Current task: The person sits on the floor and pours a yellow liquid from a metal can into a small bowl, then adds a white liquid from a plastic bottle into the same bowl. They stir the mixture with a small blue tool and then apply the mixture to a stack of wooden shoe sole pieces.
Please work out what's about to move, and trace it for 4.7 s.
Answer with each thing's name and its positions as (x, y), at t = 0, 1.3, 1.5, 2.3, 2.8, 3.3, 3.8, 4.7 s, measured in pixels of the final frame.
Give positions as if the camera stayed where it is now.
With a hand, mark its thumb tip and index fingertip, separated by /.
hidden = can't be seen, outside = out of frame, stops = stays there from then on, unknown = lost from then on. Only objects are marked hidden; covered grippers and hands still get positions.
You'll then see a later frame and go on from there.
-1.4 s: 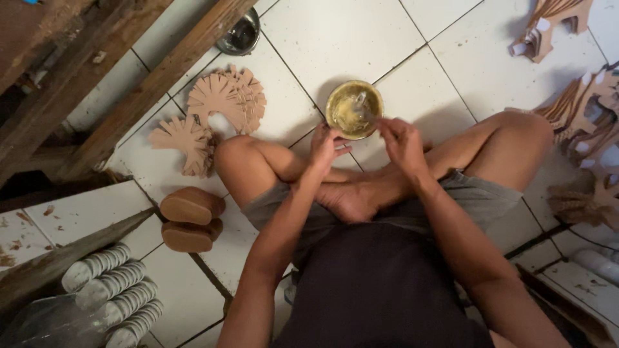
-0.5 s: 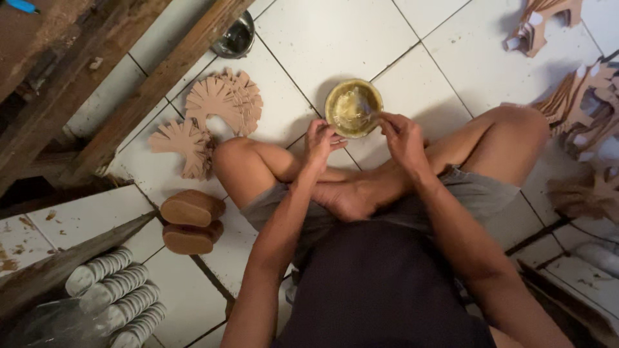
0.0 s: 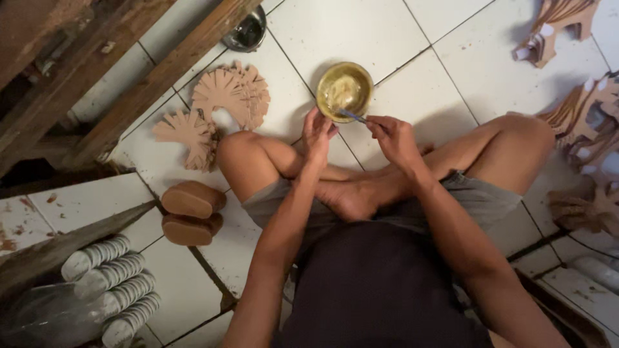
small yellow-stained bowl: (344, 92) (345, 105) (344, 104) (346, 107) stops
blue toothbrush: (356, 117) (361, 114) (361, 115) (358, 122) (366, 112) (357, 115) (365, 126) (365, 116)

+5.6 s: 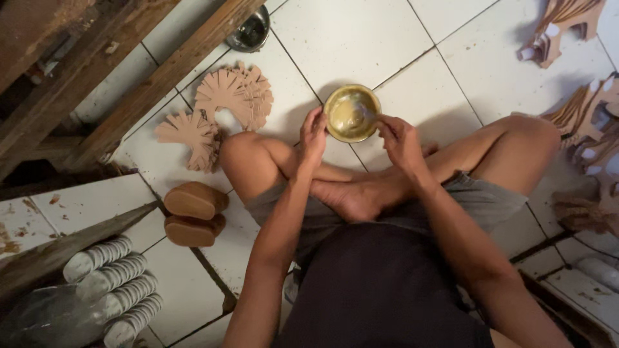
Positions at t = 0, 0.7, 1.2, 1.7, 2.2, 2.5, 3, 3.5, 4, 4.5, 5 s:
blue toothbrush: (370, 117) (368, 121) (364, 129) (369, 124) (364, 124) (366, 132) (369, 112) (366, 130) (373, 123) (361, 126) (367, 127)

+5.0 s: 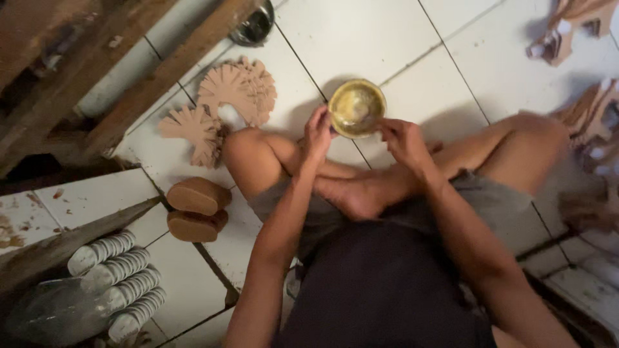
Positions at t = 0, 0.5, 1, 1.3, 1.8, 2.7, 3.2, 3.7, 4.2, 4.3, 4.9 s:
blue toothbrush: (371, 123) (372, 114) (375, 118) (372, 115) (370, 121) (372, 109) (368, 109) (365, 120) (377, 112) (368, 122) (369, 121)

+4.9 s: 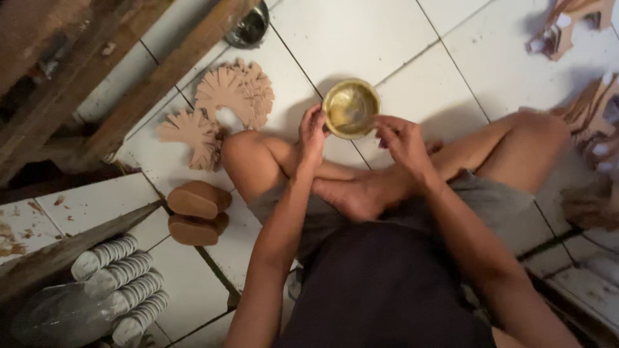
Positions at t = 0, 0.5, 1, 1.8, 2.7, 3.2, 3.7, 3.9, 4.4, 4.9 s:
blue toothbrush: (367, 120) (368, 119) (373, 111) (370, 105) (367, 128) (372, 108) (368, 123) (370, 125) (377, 113) (368, 127)
right hand: (376, 125)/(372, 119) (381, 123)/(377, 116) (384, 126)/(378, 120) (381, 120)/(378, 110) (379, 128)/(378, 131) (383, 124)/(374, 118) (382, 127)/(375, 121) stops

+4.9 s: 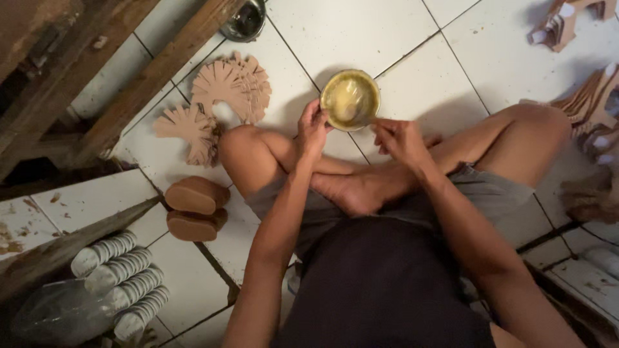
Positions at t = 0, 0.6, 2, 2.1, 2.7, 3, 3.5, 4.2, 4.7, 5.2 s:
blue toothbrush: (367, 120) (370, 116) (362, 117) (373, 108) (366, 119) (367, 112) (368, 116) (371, 106) (365, 119) (369, 102)

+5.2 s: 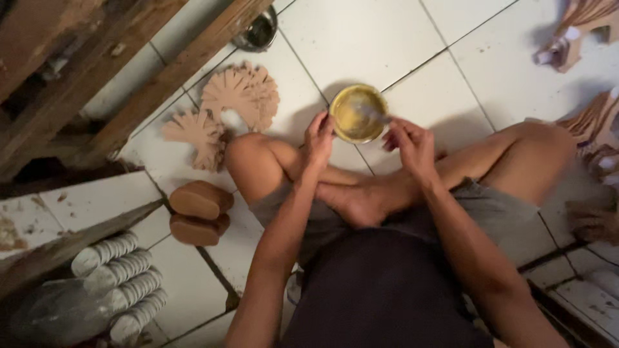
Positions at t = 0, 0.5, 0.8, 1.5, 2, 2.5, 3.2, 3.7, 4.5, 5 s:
small yellow-stained bowl: (359, 113) (352, 96) (354, 87) (360, 92) (354, 91) (354, 90) (359, 88) (355, 86) (366, 80) (386, 79)
blue toothbrush: (375, 114) (390, 106) (373, 107) (371, 91) (392, 90) (389, 108) (381, 107) (388, 108) (523, 50) (484, 111)
left hand: (332, 113)/(333, 108) (327, 103)/(324, 100) (329, 97)/(327, 93) (333, 106)/(332, 102) (330, 104)/(328, 101) (330, 103)/(328, 99) (334, 101)/(333, 99) (333, 102)/(331, 100) (341, 93)/(341, 88) (360, 90)/(362, 88)
right hand: (391, 129)/(382, 127) (412, 123)/(397, 120) (399, 125)/(388, 120) (388, 103)/(384, 101) (413, 113)/(409, 103) (414, 122)/(413, 111) (398, 125)/(393, 112) (402, 126)/(394, 115) (531, 83)/(516, 75) (502, 124)/(477, 122)

